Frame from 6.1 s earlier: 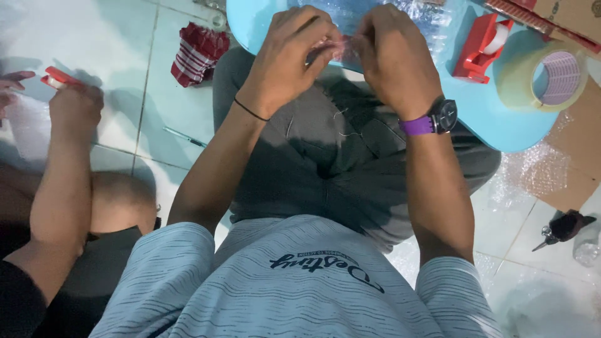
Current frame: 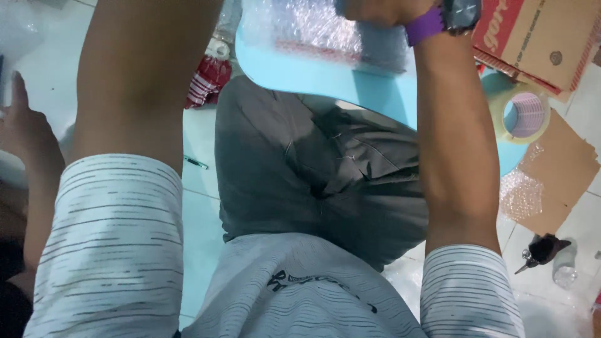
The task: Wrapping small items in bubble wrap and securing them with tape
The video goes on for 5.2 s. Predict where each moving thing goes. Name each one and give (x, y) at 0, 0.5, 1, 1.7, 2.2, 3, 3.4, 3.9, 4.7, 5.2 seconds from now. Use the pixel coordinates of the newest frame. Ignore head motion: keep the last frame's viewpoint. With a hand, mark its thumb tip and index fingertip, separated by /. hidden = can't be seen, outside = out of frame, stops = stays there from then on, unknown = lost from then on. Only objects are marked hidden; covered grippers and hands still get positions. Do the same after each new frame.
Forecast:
bubble-wrapped flat packet with red edge: hidden hidden (331, 38) (354, 47) (363, 27) (355, 6) (356, 10) (357, 14) (358, 20) (354, 24)

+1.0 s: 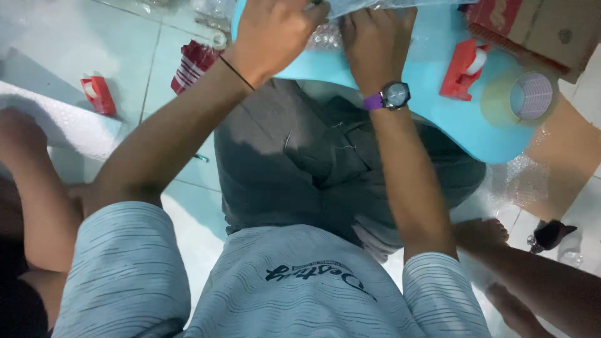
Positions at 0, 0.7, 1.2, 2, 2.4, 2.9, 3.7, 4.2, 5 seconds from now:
bubble-wrapped flat packet with red edge: (327, 23) (351, 32) (359, 10) outside outside outside (355, 3) (350, 7) (357, 10)
left hand: outside/(319, 3) (326, 15)/(322, 14) (344, 24)/(343, 7) (336, 40)/(338, 21) (319, 4)/outside outside outside outside (314, 3)/outside
right hand: (347, 12)/outside outside/(390, 1) outside/(365, 11) outside/(364, 10) outside outside outside outside outside/(388, 19)

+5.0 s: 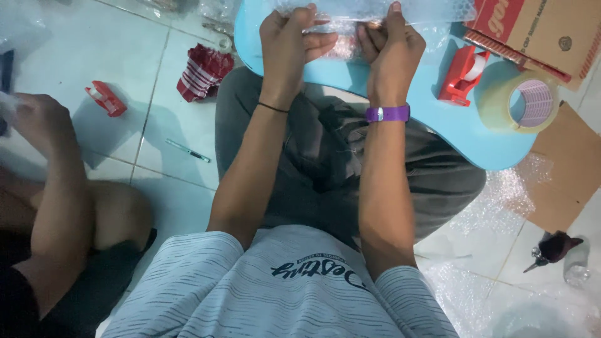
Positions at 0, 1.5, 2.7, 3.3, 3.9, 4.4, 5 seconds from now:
bubble-wrapped flat packet with red edge: (349, 19) (362, 19) (342, 16) (343, 8) (350, 70) (351, 67) (355, 59)
left hand: (308, 12)/(316, 9) (357, 44)/(364, 8) (310, 44)/outside (342, 67)/(345, 27) (356, 73)/(372, 51) (376, 101)/(383, 31) (386, 86)/(388, 26)
right hand: (396, 8)/(380, 28) (398, 10)/(391, 52) (353, 57)/(354, 19) (365, 57)/(363, 33) (378, 62)/(385, 34) (375, 88)/(387, 40) (459, 102)/(465, 92)

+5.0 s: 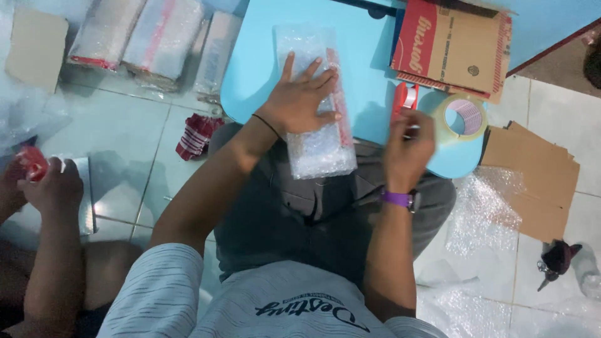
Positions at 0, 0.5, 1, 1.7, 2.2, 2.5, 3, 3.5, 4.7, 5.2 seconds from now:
bubble-wrapped flat packet with red edge: (315, 101) (320, 102) (320, 105) (320, 112) (326, 110) (321, 111) (316, 110) (316, 107) stops
red tape dispenser: (405, 101) (390, 101) (341, 103) (333, 112) (337, 110) (334, 109) (332, 110) (330, 108) (395, 100) (395, 100)
left hand: (341, 116)/(335, 76) (347, 122)/(343, 60) (341, 125)/(339, 59) (339, 126)/(344, 99) (347, 125)/(350, 94) (339, 126)/(341, 100) (337, 125)/(342, 96) (339, 127)/(339, 100) (321, 118)/(319, 80) (331, 121)/(334, 80)
right hand: (399, 119)/(401, 111) (387, 117)/(409, 100) (348, 121)/(363, 93) (344, 100)/(351, 113) (367, 107)/(374, 122) (360, 106)/(364, 120) (355, 109)/(355, 120) (337, 124)/(363, 85) (356, 121)/(371, 87) (329, 128)/(365, 90)

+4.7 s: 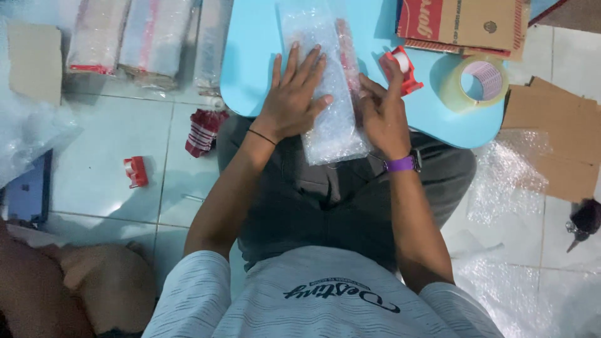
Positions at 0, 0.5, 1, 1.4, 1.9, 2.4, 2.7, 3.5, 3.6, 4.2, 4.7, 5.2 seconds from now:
left hand: (331, 99)/(325, 58) (342, 101)/(340, 56) (348, 103)/(338, 52) (349, 104)/(336, 57) (349, 105)/(333, 57) (348, 104)/(334, 61) (345, 103)/(333, 60) (338, 92)/(335, 50) (337, 91)/(334, 49) (334, 96)/(336, 50) (342, 100)/(338, 56) (325, 73)/(329, 50)
right hand: (368, 98)/(383, 59) (340, 109)/(376, 63) (350, 71)/(363, 87) (340, 69)/(347, 77) (340, 75)/(355, 60) (344, 75)/(364, 86) (353, 70)/(360, 67) (371, 76)/(363, 68) (372, 74)/(362, 68) (353, 78)/(361, 70) (344, 74)/(365, 57) (356, 109)/(359, 74)

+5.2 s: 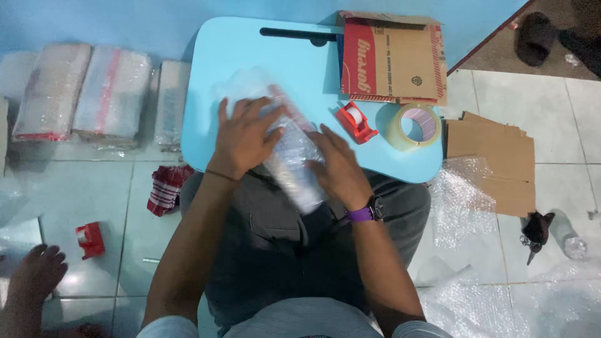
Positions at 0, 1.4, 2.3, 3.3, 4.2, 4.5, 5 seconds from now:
bubble-wrapped flat packet with red edge: (277, 143) (282, 179) (267, 172) (277, 155) (286, 147) (287, 144) (280, 132)
left hand: (280, 131)/(282, 111) (274, 177)/(245, 180) (250, 172)/(227, 178) (262, 158)/(243, 147) (259, 163)/(249, 142) (269, 148)/(277, 125) (265, 166)/(260, 137)
right hand: (312, 161)/(310, 130) (306, 153)/(307, 132) (321, 148)/(324, 132) (311, 160)/(310, 142) (309, 165)/(316, 136) (279, 197)/(289, 158) (319, 170)/(319, 141)

